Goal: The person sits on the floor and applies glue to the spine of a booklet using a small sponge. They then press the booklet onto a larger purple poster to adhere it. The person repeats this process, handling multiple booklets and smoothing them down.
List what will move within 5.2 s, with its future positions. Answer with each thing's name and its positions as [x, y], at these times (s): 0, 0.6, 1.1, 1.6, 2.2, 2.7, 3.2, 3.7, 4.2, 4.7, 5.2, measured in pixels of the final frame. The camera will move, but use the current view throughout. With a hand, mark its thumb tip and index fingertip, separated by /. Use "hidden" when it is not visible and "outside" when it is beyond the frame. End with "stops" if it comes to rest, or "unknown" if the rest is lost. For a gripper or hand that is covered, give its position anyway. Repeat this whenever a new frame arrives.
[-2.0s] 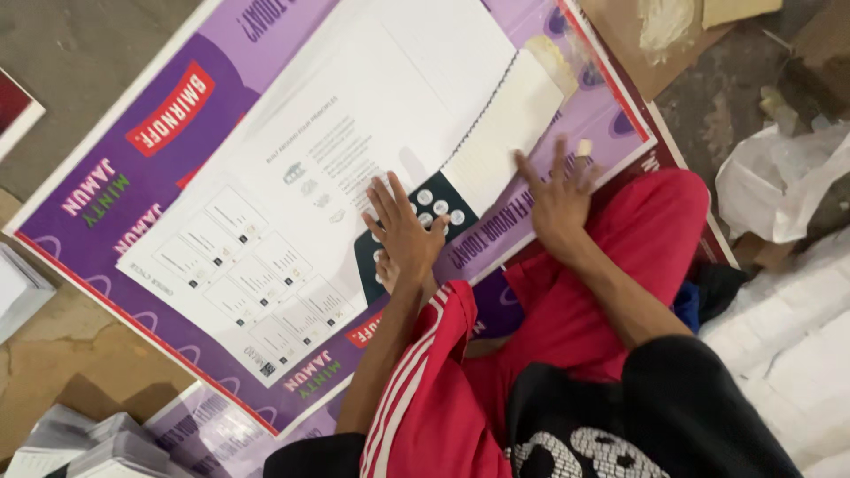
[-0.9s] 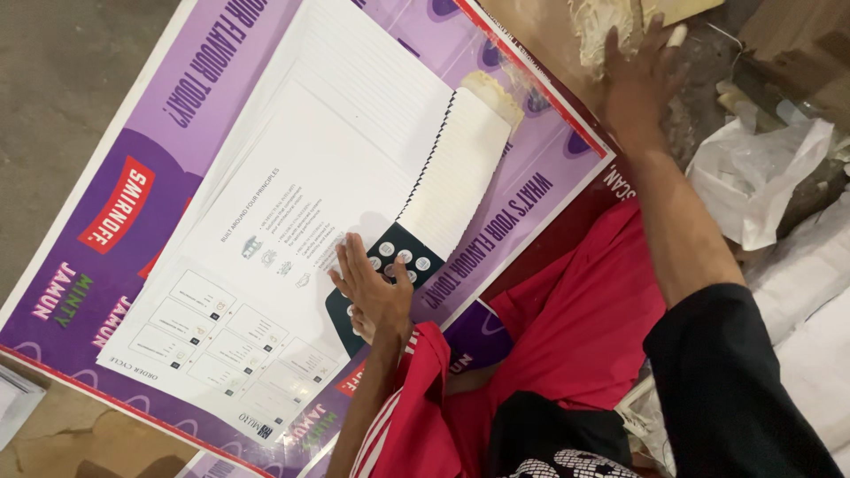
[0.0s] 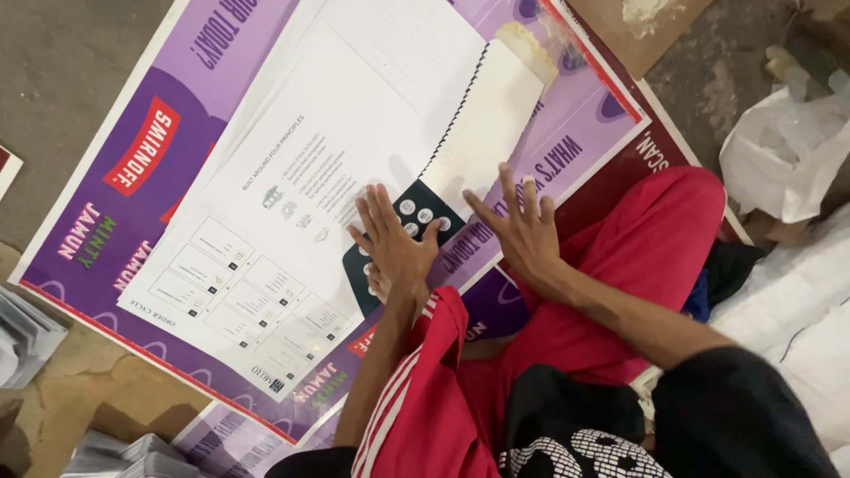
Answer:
right hand: [515, 223]/[470, 195] [528, 205]/[487, 169] [504, 233]/[465, 202] [500, 224]/[456, 198] [519, 231]/[468, 205] [505, 240]/[464, 212] [505, 228]/[462, 202] [546, 206]/[495, 170] [531, 202]/[488, 170] [552, 172]/[510, 128] [553, 153]/[519, 116]

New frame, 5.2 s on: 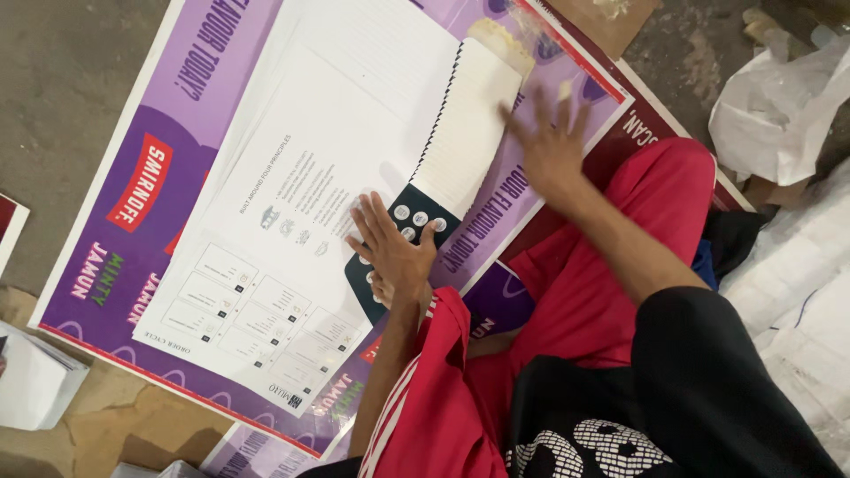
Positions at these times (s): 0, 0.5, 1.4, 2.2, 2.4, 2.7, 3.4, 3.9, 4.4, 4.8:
right hand: [543, 141]/[504, 108] [530, 157]/[492, 121] [512, 181]/[461, 152] [484, 183]/[434, 157] [510, 182]/[463, 160] [484, 186]/[428, 163] [511, 154]/[450, 132] [508, 142]/[460, 94] [501, 136]/[453, 106] [515, 120]/[466, 93]

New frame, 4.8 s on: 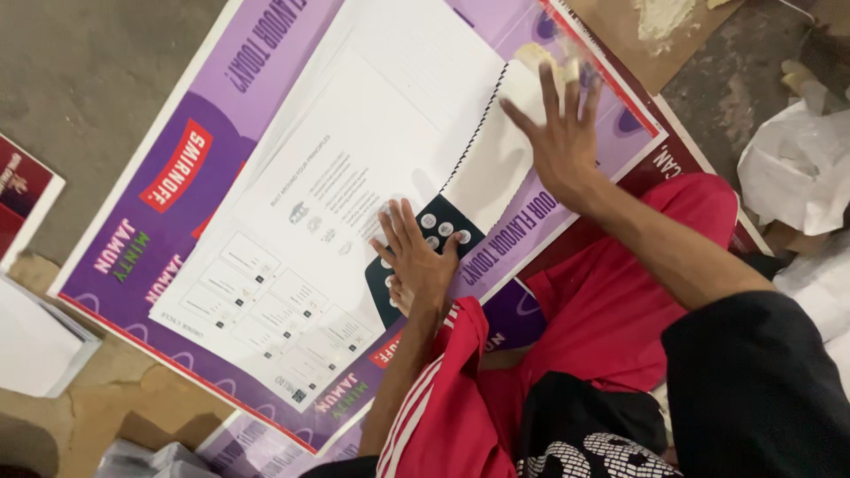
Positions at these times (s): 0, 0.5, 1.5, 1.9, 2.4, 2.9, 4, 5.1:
left hand: [463, 235]/[401, 202] [445, 233]/[401, 204] [454, 208]/[436, 154] [455, 41]/outside [347, 184]/[298, 156] [340, 192]/[278, 168] [300, 156]/[259, 133] [295, 153]/[254, 130]
right hand: [554, 138]/[509, 107] [539, 199]/[490, 170] [573, 216]/[594, 164] [571, 221]/[604, 173] [469, 264]/[460, 240] [552, 170]/[596, 136] [510, 269]/[477, 237] [566, 139]/[530, 99]

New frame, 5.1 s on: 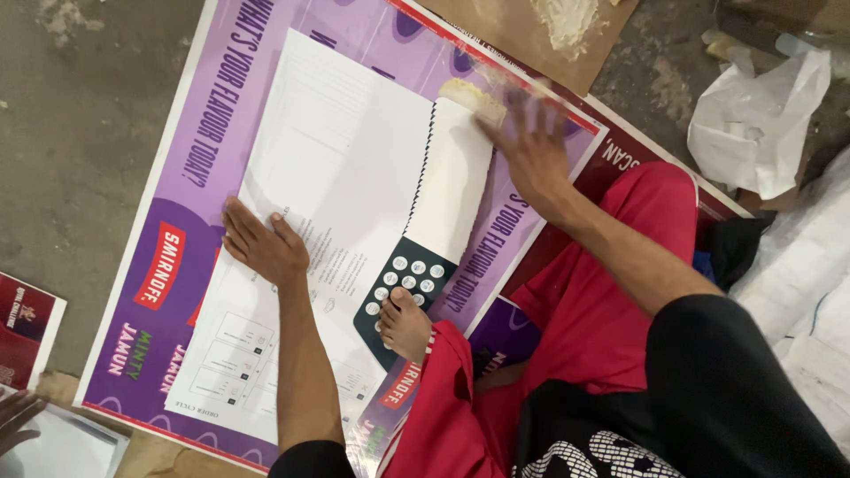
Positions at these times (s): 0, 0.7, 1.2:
right hand: [522, 147]/[477, 119] [537, 157]/[523, 90] [567, 138]/[549, 85]

